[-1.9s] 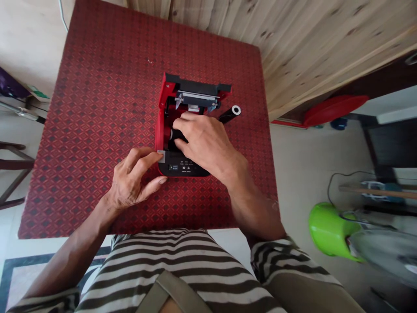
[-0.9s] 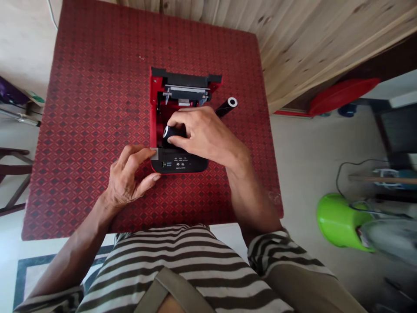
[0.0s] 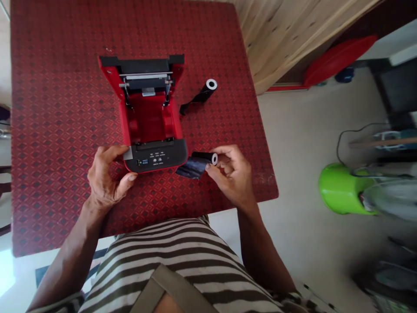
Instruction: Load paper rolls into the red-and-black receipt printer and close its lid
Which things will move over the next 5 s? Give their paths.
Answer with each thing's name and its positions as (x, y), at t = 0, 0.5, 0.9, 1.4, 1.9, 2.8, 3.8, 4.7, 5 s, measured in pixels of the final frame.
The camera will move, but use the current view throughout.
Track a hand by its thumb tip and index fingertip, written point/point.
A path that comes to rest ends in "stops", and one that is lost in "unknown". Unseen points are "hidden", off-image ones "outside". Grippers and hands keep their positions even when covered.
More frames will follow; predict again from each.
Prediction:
black paper roll with white core: (205, 159) (199, 171) stops
black paper roll with white core: (207, 90) (207, 90) (207, 90) (207, 90) (190, 89) hidden (155, 128) (145, 127) (148, 138)
red-and-black receipt printer lid: (143, 73) (143, 73) (143, 73) (143, 73) (143, 73) (143, 73) (143, 73) (143, 73) (149, 100)
left hand: (136, 176)/(127, 148) (135, 175)/(125, 147) (138, 174)/(128, 145) (137, 175)/(128, 147) (139, 174)/(126, 147) (139, 176)/(129, 152) (138, 176)/(130, 153) (109, 85)/(98, 46) (122, 119)/(130, 88)
right hand: (207, 163)/(215, 155) (203, 172)/(202, 170) (198, 181)/(199, 162) (199, 106)/(211, 85) (185, 91)/(187, 88) unknown

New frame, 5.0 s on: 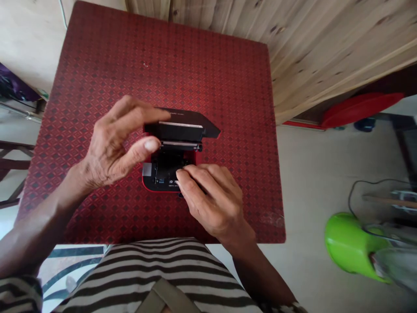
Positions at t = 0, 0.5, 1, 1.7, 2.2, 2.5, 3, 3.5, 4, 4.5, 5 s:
black paper roll with white core: (171, 158) hidden hidden hidden hidden hidden (173, 147) (166, 147) (166, 142) (165, 142) (228, 146)
red-and-black receipt printer lid: (181, 124) (176, 135) (177, 138) (182, 102) stops
left hand: (157, 144)/(168, 113) (163, 199)/(170, 157) (164, 208)/(164, 156) (157, 191)/(150, 167) stops
right hand: (183, 180)/(174, 177) (183, 180)/(176, 176) (214, 157)/(209, 152) (201, 154)/(187, 152) (199, 154)/(189, 149) (199, 154)/(189, 150) (204, 152)/(197, 148) (170, 153)/(161, 152) (172, 135)/(158, 130) (169, 136)/(157, 129) (211, 160)/(221, 139)

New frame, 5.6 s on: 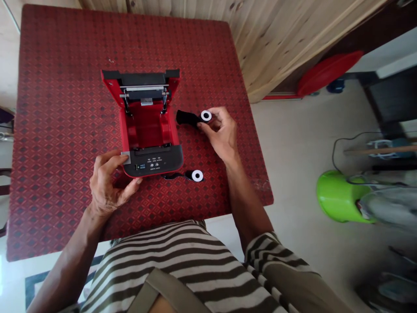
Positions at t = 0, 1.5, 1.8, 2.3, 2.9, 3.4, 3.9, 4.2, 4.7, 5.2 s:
black paper roll with white core: (194, 176) (195, 168) (181, 162) (144, 134) (151, 137) (146, 137) (145, 136) (146, 136) hidden hidden
red-and-black receipt printer lid: (142, 84) (142, 84) (142, 84) (142, 84) (142, 84) (142, 84) (142, 84) (142, 84) (147, 119) (149, 123)
left hand: (143, 177)/(125, 154) (142, 178)/(126, 154) (141, 179)/(128, 156) (141, 179)/(128, 156) (141, 180)/(130, 155) (141, 180)/(129, 155) (108, 131)/(95, 101) (97, 79)/(106, 58) (137, 171)/(143, 132) (150, 189)/(147, 145)
right hand: (196, 125)/(203, 116) (187, 180)/(189, 166) (169, 179)/(177, 156) (140, 140)/(137, 139) (146, 135)/(150, 140) (145, 137)/(140, 138) (144, 152)/(144, 155) (159, 154)/(151, 154) (162, 160)/(153, 157) (161, 161)/(150, 159)

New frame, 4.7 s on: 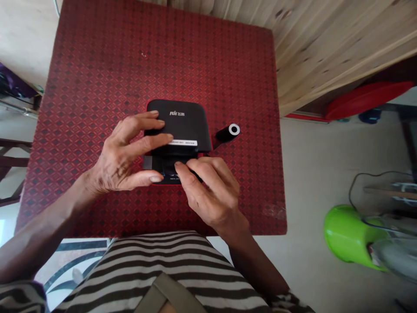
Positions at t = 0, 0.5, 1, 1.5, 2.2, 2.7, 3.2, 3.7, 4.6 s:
black paper roll with white core: hidden hidden hidden hidden hidden (172, 146) (168, 136) (168, 140) (219, 177)
red-and-black receipt printer lid: (178, 124) (177, 128) (182, 88) stops
left hand: (161, 181)/(172, 139) (165, 198)/(172, 152) (160, 187)/(161, 165) (157, 184)/(155, 169) (160, 184)/(153, 164) (159, 183)/(149, 164) (156, 183)/(149, 165) (156, 183)/(149, 164) (157, 181)/(151, 161)
right hand: (184, 171)/(176, 166) (184, 172)/(173, 167) (188, 174)/(184, 162) (199, 172)/(209, 147) (199, 170)/(203, 149) (202, 166)/(207, 149) (175, 134)/(165, 139) (171, 141)/(167, 140) (213, 183)/(220, 177)

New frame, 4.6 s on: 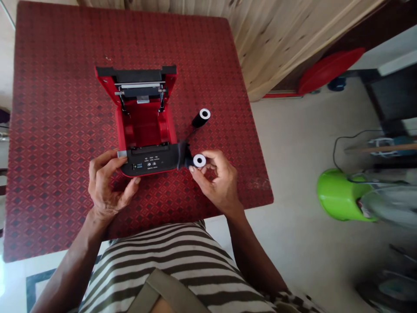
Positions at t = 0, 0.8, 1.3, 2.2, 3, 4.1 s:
black paper roll with white core: (196, 161) (189, 168) stops
black paper roll with white core: (201, 118) (201, 118) (210, 112) (142, 137) (145, 139) (136, 146)
right hand: (192, 168)/(198, 160) (198, 130)/(207, 110) (200, 118)/(205, 109) (147, 138)/(144, 142) (149, 142)/(146, 142) (132, 148)/(130, 146)

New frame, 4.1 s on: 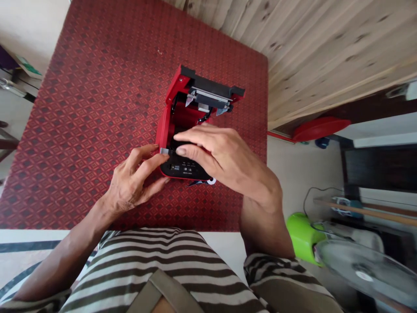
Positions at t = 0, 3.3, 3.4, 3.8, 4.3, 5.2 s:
black paper roll with white core: (179, 144) (188, 139) (188, 139) hidden hidden hidden
red-and-black receipt printer lid: (210, 90) hidden (211, 106) (198, 122) (195, 125) (197, 121)
right hand: (178, 146)/(171, 143) (194, 171)/(181, 161) (194, 170)/(181, 161) (190, 169)/(181, 161) (194, 170)/(186, 163) (220, 144)/(214, 141)

